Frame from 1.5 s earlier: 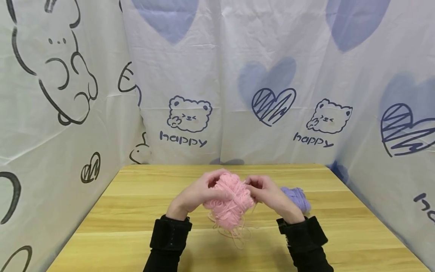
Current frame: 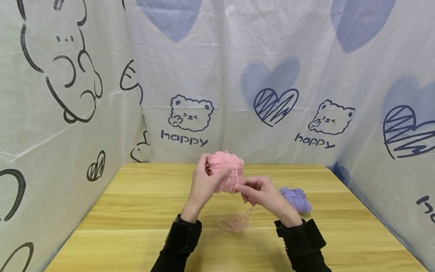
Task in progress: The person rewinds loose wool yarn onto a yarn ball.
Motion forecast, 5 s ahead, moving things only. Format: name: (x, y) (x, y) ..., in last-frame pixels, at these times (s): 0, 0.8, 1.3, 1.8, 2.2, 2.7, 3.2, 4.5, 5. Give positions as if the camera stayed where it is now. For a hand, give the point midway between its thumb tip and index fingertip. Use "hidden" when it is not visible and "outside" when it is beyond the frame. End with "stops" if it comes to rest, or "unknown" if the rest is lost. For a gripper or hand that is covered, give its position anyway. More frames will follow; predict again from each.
pink yarn ball: (226, 172) (230, 168) (233, 183) (233, 193) (233, 193) (231, 192) (230, 186) (227, 168) (229, 174)
left hand: (223, 164) (219, 160) (228, 170) (232, 180) (233, 183) (232, 185) (229, 179) (216, 163) (218, 165)
right hand: (235, 191) (229, 194) (242, 199) (243, 188) (245, 185) (248, 183) (246, 182) (238, 192) (239, 196)

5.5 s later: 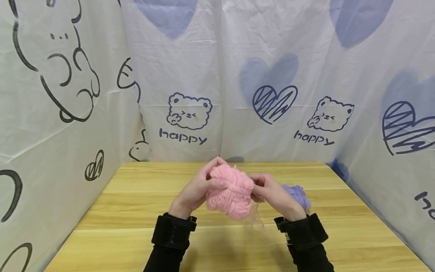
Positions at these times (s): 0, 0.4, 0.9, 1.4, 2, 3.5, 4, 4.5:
pink yarn ball: (230, 192) (229, 195) (228, 187) (226, 175) (225, 168) (231, 192) (230, 193) (227, 178)
left hand: (226, 179) (229, 185) (226, 178) (221, 169) (215, 162) (228, 178) (230, 181) (225, 169)
right hand: (243, 189) (245, 185) (243, 181) (237, 186) (234, 192) (246, 193) (248, 181) (242, 183)

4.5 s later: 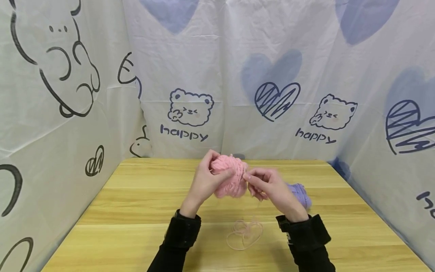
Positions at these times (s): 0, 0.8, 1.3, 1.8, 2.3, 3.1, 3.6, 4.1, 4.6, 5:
pink yarn ball: (229, 176) (226, 164) (232, 179) (233, 194) (231, 191) (229, 174) (229, 167) (231, 169) (235, 185) (235, 189)
left hand: (227, 167) (214, 156) (224, 165) (231, 179) (231, 180) (224, 166) (218, 159) (217, 160) (226, 171) (230, 176)
right hand: (244, 181) (234, 192) (241, 203) (247, 195) (250, 183) (238, 190) (235, 197) (243, 193) (246, 188) (252, 182)

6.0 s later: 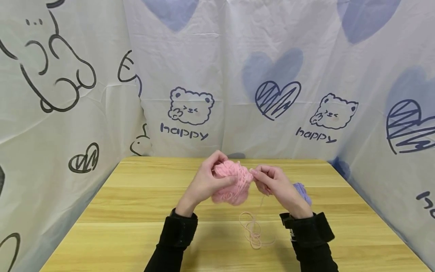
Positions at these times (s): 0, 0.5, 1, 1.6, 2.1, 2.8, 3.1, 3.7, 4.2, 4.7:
pink yarn ball: (231, 182) (230, 181) (226, 168) (227, 161) (234, 173) (233, 192) (230, 184) (226, 167) (225, 161) (231, 175)
left hand: (231, 174) (231, 173) (224, 161) (217, 155) (224, 161) (236, 182) (232, 175) (216, 160) (211, 153) (223, 162)
right hand: (251, 178) (248, 176) (236, 182) (234, 189) (243, 194) (250, 178) (251, 174) (244, 181) (237, 189) (241, 183)

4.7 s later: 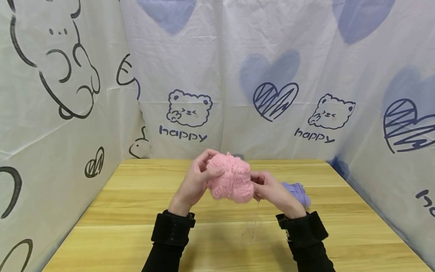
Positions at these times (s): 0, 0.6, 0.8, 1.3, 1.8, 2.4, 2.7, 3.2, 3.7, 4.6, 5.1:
pink yarn ball: (230, 178) (232, 193) (232, 187) (228, 173) (229, 170) (234, 194) (232, 202) (230, 185) (227, 172) (232, 190) (232, 208)
left hand: (221, 165) (234, 184) (232, 179) (222, 164) (215, 160) (227, 179) (233, 188) (229, 175) (217, 161) (226, 173) (239, 194)
right hand: (240, 185) (249, 178) (250, 176) (244, 186) (240, 194) (249, 203) (251, 190) (249, 178) (241, 191) (249, 203) (254, 191)

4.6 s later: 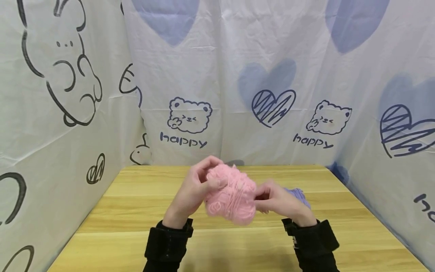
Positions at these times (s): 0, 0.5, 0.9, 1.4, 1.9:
pink yarn ball: (231, 194) (232, 212) (231, 193) (226, 178) (231, 179)
left hand: (225, 178) (238, 199) (234, 181) (223, 168) (223, 168)
right hand: (248, 208) (253, 195) (250, 188) (241, 189) (236, 176)

